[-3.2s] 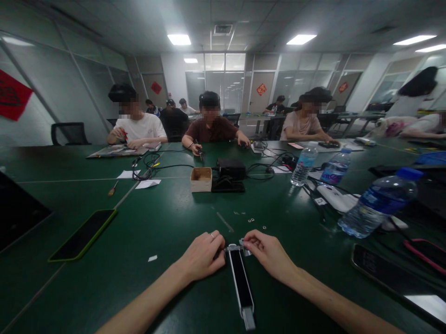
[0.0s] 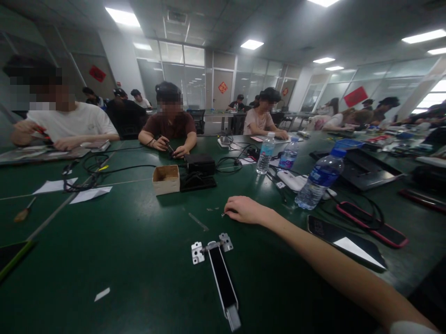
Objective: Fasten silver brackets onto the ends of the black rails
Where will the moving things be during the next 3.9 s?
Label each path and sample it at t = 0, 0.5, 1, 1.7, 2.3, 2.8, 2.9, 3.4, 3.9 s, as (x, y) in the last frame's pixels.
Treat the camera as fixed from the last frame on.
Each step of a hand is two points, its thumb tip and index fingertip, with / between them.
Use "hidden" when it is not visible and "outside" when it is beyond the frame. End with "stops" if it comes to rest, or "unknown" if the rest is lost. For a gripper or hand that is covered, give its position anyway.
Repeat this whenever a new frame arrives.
silver bracket: (198, 252) (198, 252) (198, 252) (212, 251) (198, 254) stops
small silver nut: (223, 214) hidden hidden (221, 250) hidden hidden hidden hidden hidden
right hand: (228, 213)/(226, 215) (225, 219)/(222, 221) (223, 239)/(221, 243) (227, 250)/(225, 254) (227, 240)/(224, 241) (227, 245)/(225, 246) stops

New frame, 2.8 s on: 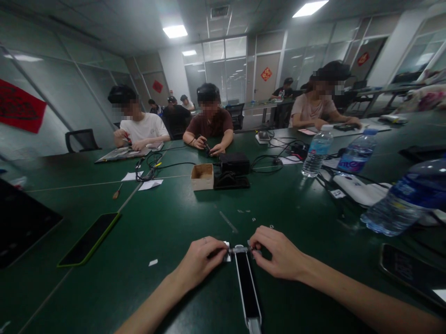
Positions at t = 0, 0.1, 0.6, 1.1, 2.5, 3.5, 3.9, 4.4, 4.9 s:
small silver nut: (272, 226) (272, 226) (272, 226) (272, 226) (268, 221) (251, 241) hidden hidden hidden
right hand: (255, 251)/(252, 252) (256, 251)/(253, 253) (255, 250)/(252, 251) (255, 251)/(253, 252) (271, 227)/(265, 226) (257, 241)/(250, 241) (257, 244)/(251, 244) (259, 247)/(254, 246) (259, 249)/(253, 248)

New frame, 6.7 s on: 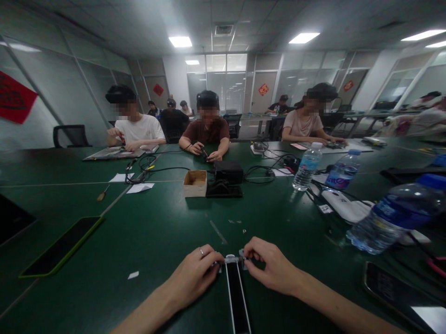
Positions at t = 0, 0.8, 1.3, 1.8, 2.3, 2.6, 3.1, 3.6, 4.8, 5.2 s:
small silver nut: (244, 231) (244, 231) (244, 231) (251, 234) (220, 270) (220, 269) hidden hidden hidden hidden
left hand: (215, 264)/(225, 263) (216, 265)/(226, 264) (215, 265)/(225, 264) (214, 266)/(221, 260) (220, 275)/(221, 266) (217, 275)/(222, 270) (214, 267)/(216, 265) (215, 267)/(218, 263) stops
right hand: (248, 262)/(244, 259) (250, 255)/(244, 261) (252, 244)/(243, 240) (252, 234)/(249, 235) (221, 267)/(219, 278) (221, 267)/(217, 278) (248, 253)/(247, 254) (247, 263)/(242, 259) stops

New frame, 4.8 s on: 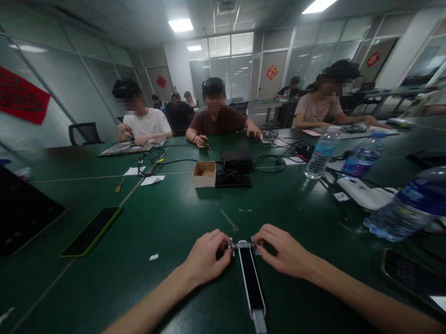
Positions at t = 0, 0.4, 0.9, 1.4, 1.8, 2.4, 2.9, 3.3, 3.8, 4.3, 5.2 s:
black rail with silver edges: (252, 281) (252, 281) (252, 281) (252, 281) (252, 281) (251, 282) (251, 282) (251, 283) (271, 239) (316, 188) (310, 185)
silver bracket: (230, 247) (230, 247) (230, 247) (229, 246) (229, 247) (229, 247) (230, 249) (226, 251) (246, 225) (292, 182) (291, 181)
silver bracket: (256, 246) (256, 245) (256, 245) (256, 245) (256, 245) (256, 245) (256, 245) (260, 232) (265, 216) hidden hidden
right hand: (259, 246)/(253, 244) (259, 247)/(254, 245) (260, 248)/(254, 245) (259, 247)/(254, 245) (260, 247)/(254, 245) (260, 247)/(254, 243) (259, 246)/(255, 242) (245, 261)/(250, 262) (263, 235)/(264, 227) (302, 184)/(309, 177) (299, 185)/(292, 178)

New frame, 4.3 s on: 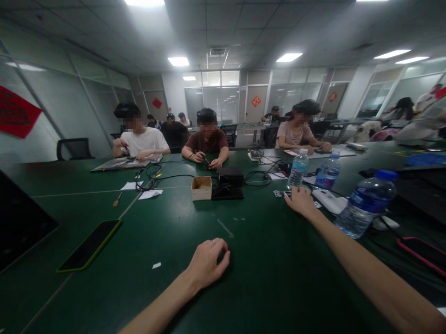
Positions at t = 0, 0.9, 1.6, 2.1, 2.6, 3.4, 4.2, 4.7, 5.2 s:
right hand: (286, 196)/(291, 190) (284, 197)/(278, 190) stops

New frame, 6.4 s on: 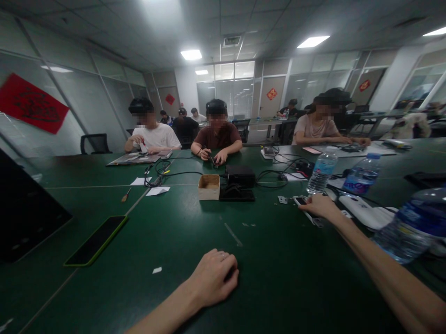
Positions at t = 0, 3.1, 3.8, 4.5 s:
black rail with silver edges: (308, 210) hidden (251, 290) (248, 289)
left hand: (234, 273)/(235, 274) (233, 265)/(234, 262) (232, 258)/(235, 259) (230, 255)/(235, 258)

